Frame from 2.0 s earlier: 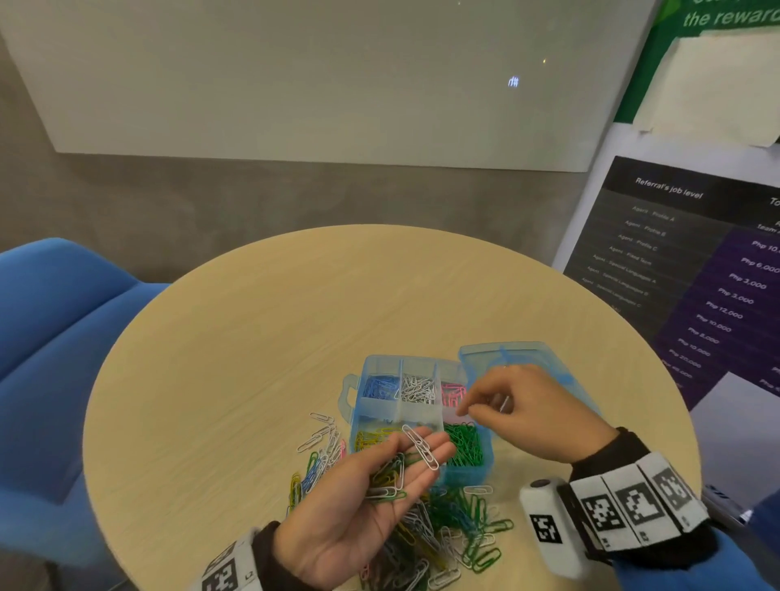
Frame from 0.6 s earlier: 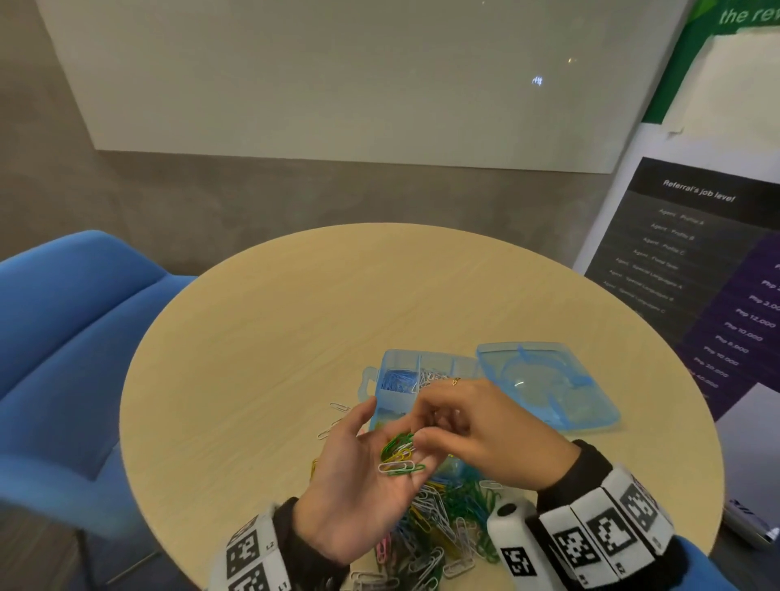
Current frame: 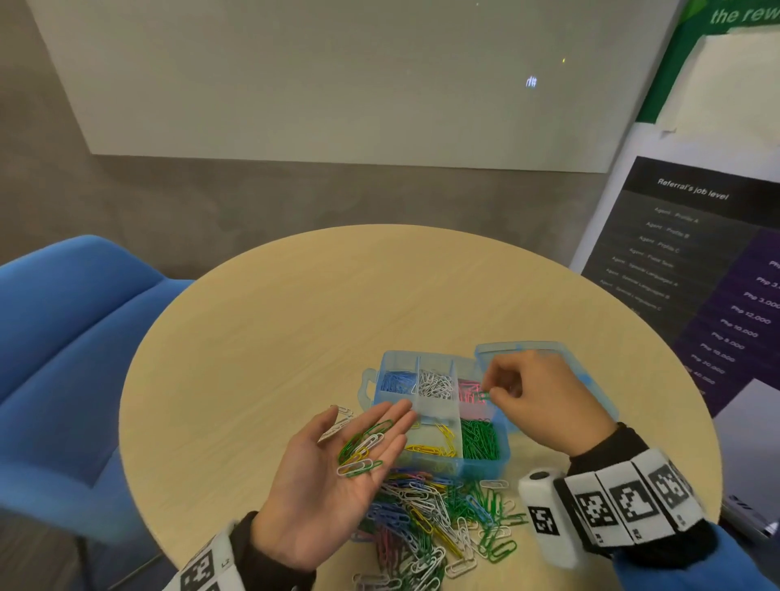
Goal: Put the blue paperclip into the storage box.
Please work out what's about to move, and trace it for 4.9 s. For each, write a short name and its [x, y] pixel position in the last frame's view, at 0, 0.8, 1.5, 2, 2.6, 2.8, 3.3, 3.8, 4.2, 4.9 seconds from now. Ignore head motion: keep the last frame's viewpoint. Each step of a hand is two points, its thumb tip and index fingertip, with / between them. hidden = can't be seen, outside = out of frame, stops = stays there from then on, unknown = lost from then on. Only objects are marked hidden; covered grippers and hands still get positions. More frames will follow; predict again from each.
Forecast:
small bunch of green, yellow and white paperclips: [361, 451] [391, 444] [410, 453] [402, 456] [406, 454] [409, 455] [395, 460] [392, 456] [402, 464] [398, 447]
left hand: [348, 403]/[401, 406] [365, 393]/[424, 405] [389, 397]/[451, 413] [388, 400]/[441, 416] [386, 398]/[442, 418] [380, 397]/[448, 424] [380, 403]/[439, 426] [370, 394]/[437, 415] [390, 398]/[448, 417] [403, 430]/[434, 416]
right hand: [495, 388]/[482, 398] [409, 442]/[413, 451] [431, 432]/[432, 425] [469, 406]/[475, 410] [444, 414]/[447, 415] [419, 447]/[416, 440] [436, 397]/[440, 399] [397, 450]/[401, 446] [412, 445]/[410, 445] [471, 398]/[468, 403]

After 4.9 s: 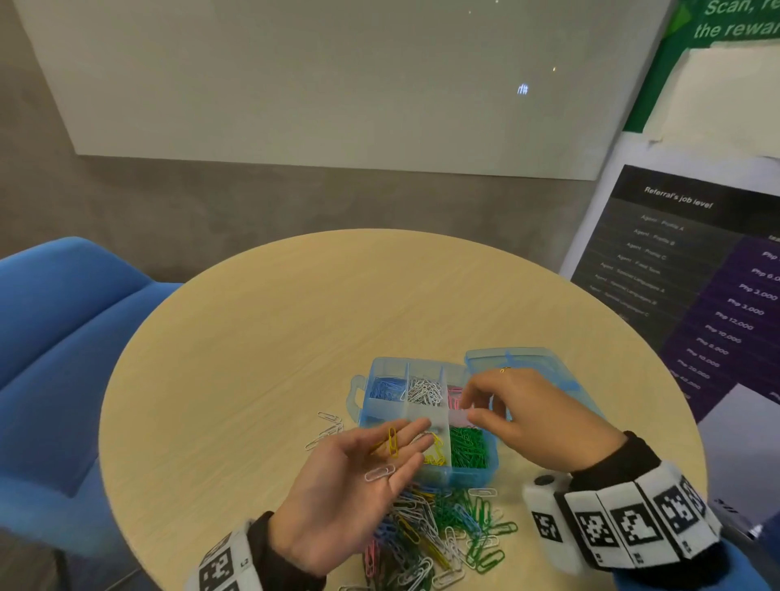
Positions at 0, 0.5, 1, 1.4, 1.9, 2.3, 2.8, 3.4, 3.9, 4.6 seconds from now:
left hand: [391, 439]/[422, 424] [384, 391]/[423, 406] [418, 377]/[426, 355] [394, 373]/[400, 382] [384, 386]/[404, 393] [386, 384]/[397, 387] [381, 375]/[401, 369] [368, 556]/[380, 481] [384, 500]/[386, 476] [382, 472]/[385, 457]
right hand: [460, 406]/[457, 411] [387, 452]/[370, 427] [437, 371]/[441, 367] [453, 400]/[445, 395] [457, 405]/[453, 402] [454, 408]/[452, 403] [468, 410]/[459, 403] [447, 524]/[442, 497] [444, 529]/[439, 508] [439, 450]/[397, 523]

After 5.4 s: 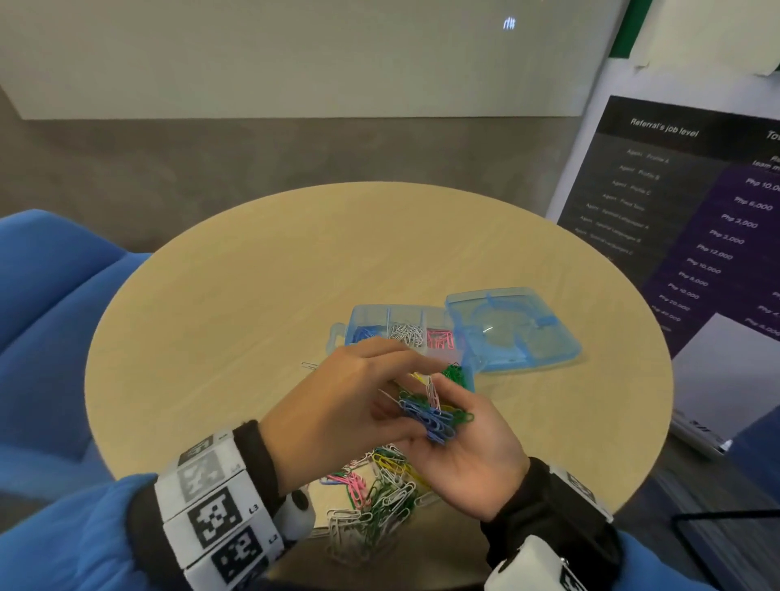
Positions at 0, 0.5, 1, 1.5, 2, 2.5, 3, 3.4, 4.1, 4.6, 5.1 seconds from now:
handful of mixed-color paperclips: [434, 413] [432, 419] [431, 424] [439, 412] [455, 410] [448, 411] [439, 409] [439, 410] [442, 403] [451, 403] [463, 393]
blue paperclip: hidden hidden [418, 391] [368, 304] hidden hidden hidden hidden hidden hidden hidden
white paperclip: hidden hidden hidden hidden hidden hidden [448, 396] [451, 398] [455, 395] [415, 311] hidden
white paperclip: hidden hidden hidden hidden hidden hidden hidden [408, 396] [407, 391] [419, 387] [424, 360]
left hand: [425, 428]/[446, 377] [423, 428]/[414, 424] [413, 393]/[412, 397] [359, 300]/[353, 308] [444, 420]/[443, 410] [442, 396]/[440, 398] [435, 382]/[431, 375] [417, 329]/[419, 327] [452, 379]/[453, 377] [413, 301]/[409, 304] [438, 381]/[439, 369]

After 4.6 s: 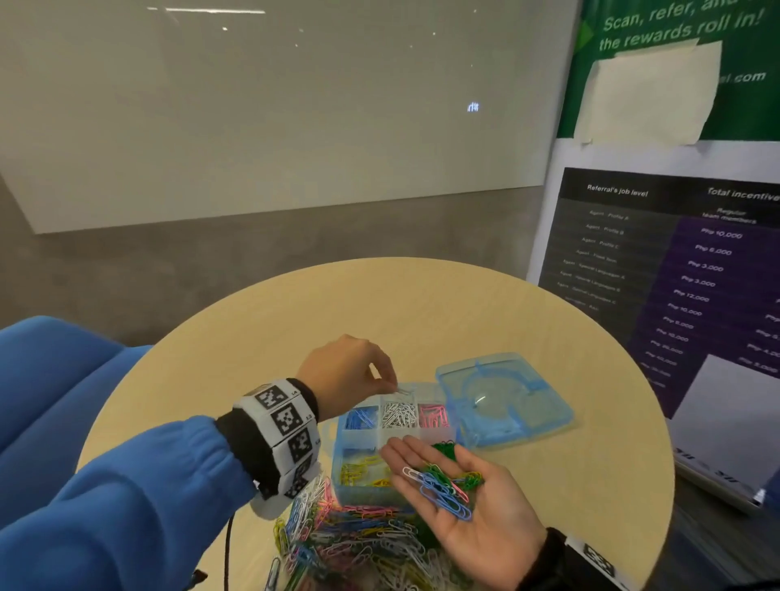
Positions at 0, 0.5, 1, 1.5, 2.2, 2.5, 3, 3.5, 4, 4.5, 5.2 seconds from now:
handful of mixed-color paperclips: [446, 489] [457, 477] [455, 483] [457, 478] [447, 491] [448, 486] [452, 480] [447, 487] [450, 488] [451, 487] [454, 480]
white paperclip: [413, 474] [415, 444] [416, 415] hidden hidden hidden hidden hidden hidden hidden hidden
left hand: [400, 383]/[397, 386] [430, 467]/[430, 453] [413, 406]/[411, 408] [428, 395]/[438, 397] [466, 466]/[467, 466] [448, 379]/[450, 381] [434, 443]/[438, 440] [436, 456]/[438, 457] [431, 453]/[440, 444] [406, 394]/[400, 385] [433, 467]/[437, 459]
right hand: [446, 444]/[396, 449] [472, 431]/[410, 443] [457, 438]/[403, 449] [469, 425]/[411, 438] [464, 425]/[412, 436] [470, 430]/[403, 446] [481, 418]/[411, 437] [471, 417]/[411, 433] [471, 420]/[408, 435] [472, 425]/[408, 445] [485, 415]/[408, 428]

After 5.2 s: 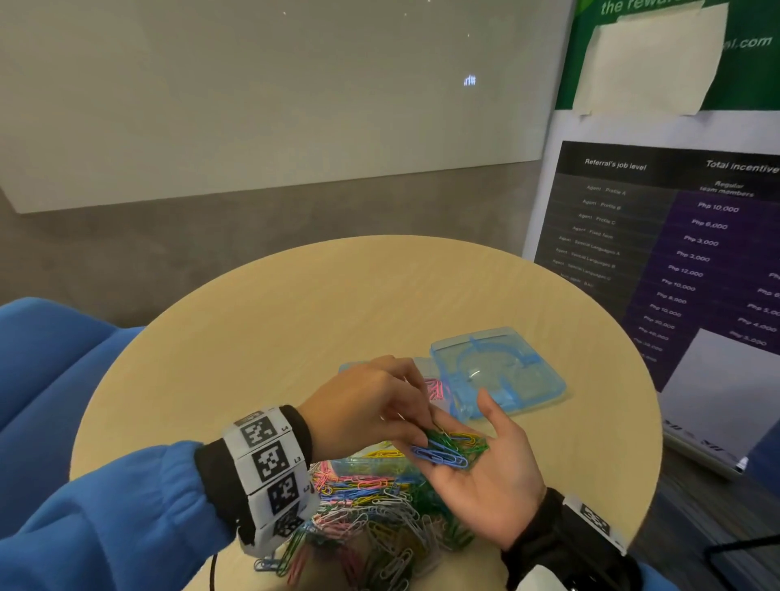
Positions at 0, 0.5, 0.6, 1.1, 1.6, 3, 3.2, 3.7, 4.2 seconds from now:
handful of mixed-color paperclips: [447, 450] [448, 454] [442, 461] [432, 470] [452, 460] [431, 471] [429, 467] [429, 479] [422, 474]
left hand: [426, 437]/[430, 430] [428, 422]/[424, 417] [430, 411]/[425, 409] [445, 403]/[445, 391] [459, 472]/[452, 457] [446, 439]/[440, 440] [448, 398]/[447, 394] [463, 454]/[461, 450] [441, 427]/[432, 428]
right hand: [478, 386]/[401, 401] [469, 391]/[403, 412] [465, 396]/[396, 420] [461, 403]/[387, 433] [469, 399]/[411, 421] [466, 402]/[403, 424] [468, 404]/[396, 429] [465, 402]/[407, 421] [460, 400]/[395, 415]

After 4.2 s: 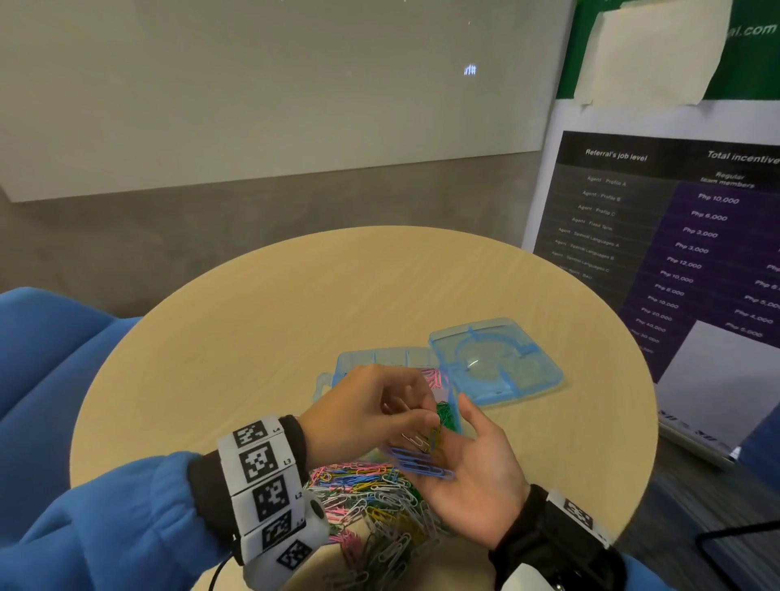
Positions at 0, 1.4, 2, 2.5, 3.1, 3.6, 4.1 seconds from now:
handful of mixed-color paperclips: [420, 461] [436, 480] [433, 470] [448, 451] [437, 443] [414, 417] hidden
white paperclip: hidden hidden hidden hidden [431, 422] [432, 419] [446, 409]
left hand: [439, 414]/[430, 416] [378, 384]/[382, 394] [366, 354]/[366, 358] [441, 462]/[439, 430] [432, 456]/[439, 447] [403, 417]/[419, 414] [358, 347]/[353, 349]
right hand: [458, 388]/[393, 403] [413, 416]/[408, 424] [428, 400]/[401, 414] [471, 379]/[403, 390] [468, 382]/[401, 388] [467, 377]/[412, 384] [469, 375]/[428, 371]

